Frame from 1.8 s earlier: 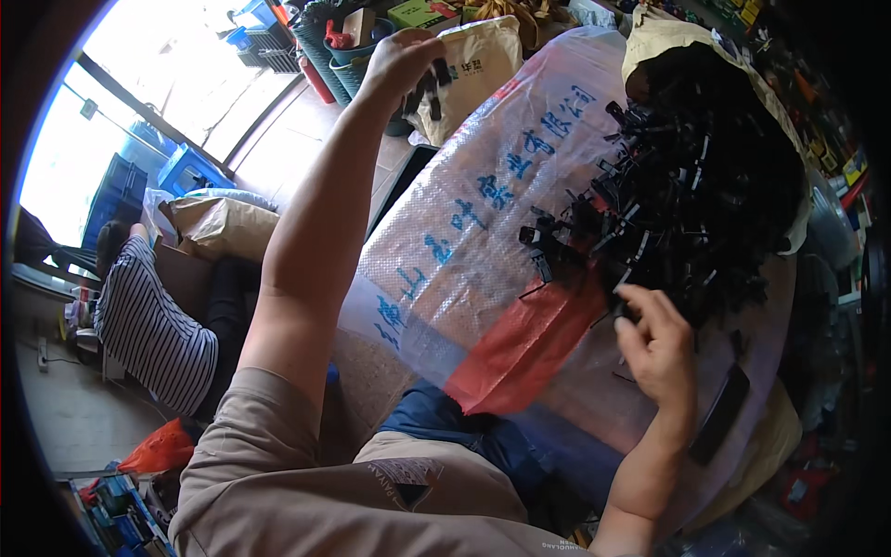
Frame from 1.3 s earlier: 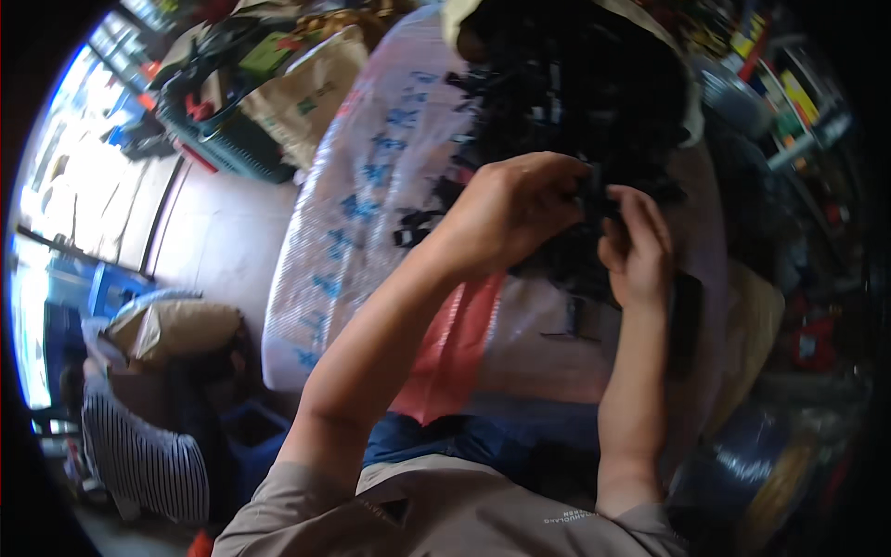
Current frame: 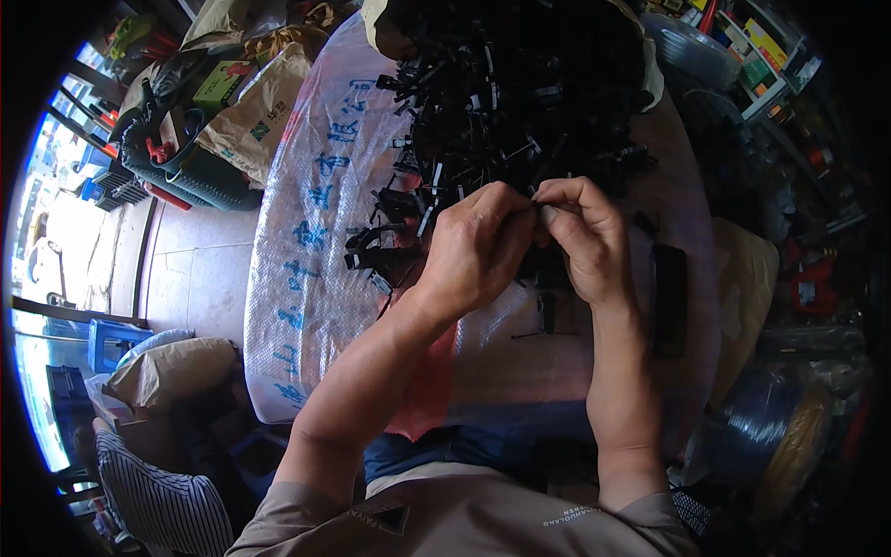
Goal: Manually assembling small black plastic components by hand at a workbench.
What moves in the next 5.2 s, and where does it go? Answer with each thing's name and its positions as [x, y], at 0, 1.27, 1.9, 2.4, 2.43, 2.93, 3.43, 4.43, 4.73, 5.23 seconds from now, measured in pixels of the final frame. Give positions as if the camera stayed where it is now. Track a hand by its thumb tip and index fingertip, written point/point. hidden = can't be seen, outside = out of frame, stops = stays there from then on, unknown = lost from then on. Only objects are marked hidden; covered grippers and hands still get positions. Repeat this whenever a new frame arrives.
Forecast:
small black plastic clip: [539, 213] [515, 213] hidden hidden hidden hidden hidden hidden hidden hidden
small black plastic clip: hidden hidden [541, 209] [543, 220] [544, 220] [554, 219] [535, 206] [525, 217] [516, 208] hidden
left hand: [526, 220]/[521, 214] [503, 215]/[512, 188] [517, 209]/[516, 189] [536, 235]/[523, 219] [536, 234]/[524, 219] [548, 244]/[529, 218] [527, 220]/[518, 217] [522, 237]/[514, 205] [507, 215]/[505, 194] [412, 151]/[423, 149]
right hand: [546, 208]/[542, 200] [521, 238]/[527, 224] [565, 206]/[562, 193] [574, 191]/[553, 198] [575, 191]/[555, 196] [584, 192]/[569, 191] [548, 214]/[544, 200] [531, 231]/[527, 228] [525, 236]/[518, 225] [520, 239]/[511, 223]

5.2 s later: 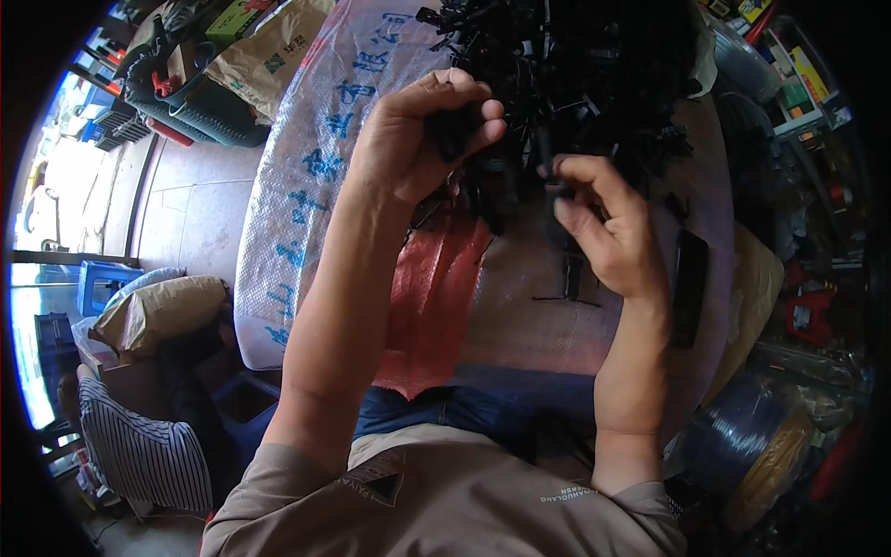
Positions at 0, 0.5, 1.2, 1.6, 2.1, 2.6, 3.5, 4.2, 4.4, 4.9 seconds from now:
small black plastic clip: [560, 189] [592, 179] [581, 170] [586, 169] [584, 165] [567, 174] hidden hidden hidden hidden
small black plastic clip: hidden hidden hidden hidden hidden hidden [597, 165] [583, 158] stops
handful of black plastic clips: [451, 131] [546, 179] hidden hidden [542, 170] [536, 172] [527, 157] hidden hidden hidden
left hand: [460, 81]/[472, 80] [584, 203]/[583, 150] [571, 177]/[570, 167] [574, 177]/[570, 171] [575, 186]/[568, 157] [564, 193]/[555, 157] [564, 179]/[562, 142] [573, 161]/[568, 149] [570, 166]/[567, 155] [563, 146]/[568, 160]
right hand: [563, 195]/[556, 175] [623, 147]/[611, 168] [594, 172]/[587, 154] [596, 178]/[592, 158] [589, 176]/[585, 177] [571, 189]/[570, 180] [632, 146]/[609, 152] [593, 161]/[586, 149] [590, 163]/[585, 152] [598, 168]/[593, 152]

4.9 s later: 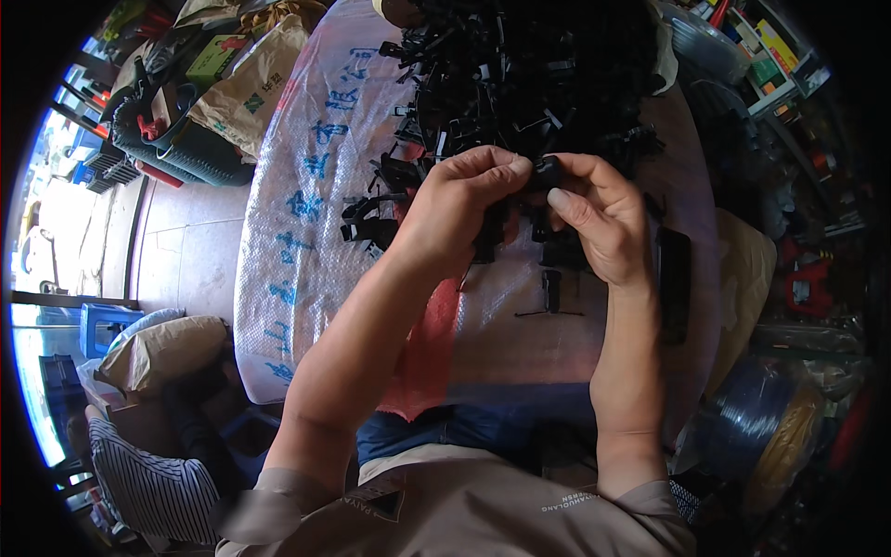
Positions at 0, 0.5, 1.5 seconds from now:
handful of black plastic clips: hidden [487, 220] [422, 167]
left hand: [525, 165]/[532, 177] [520, 170]/[532, 171] [406, 96]/[449, 125]
right hand: [561, 182]/[555, 167] [578, 180]/[569, 186] [509, 252]/[504, 238]

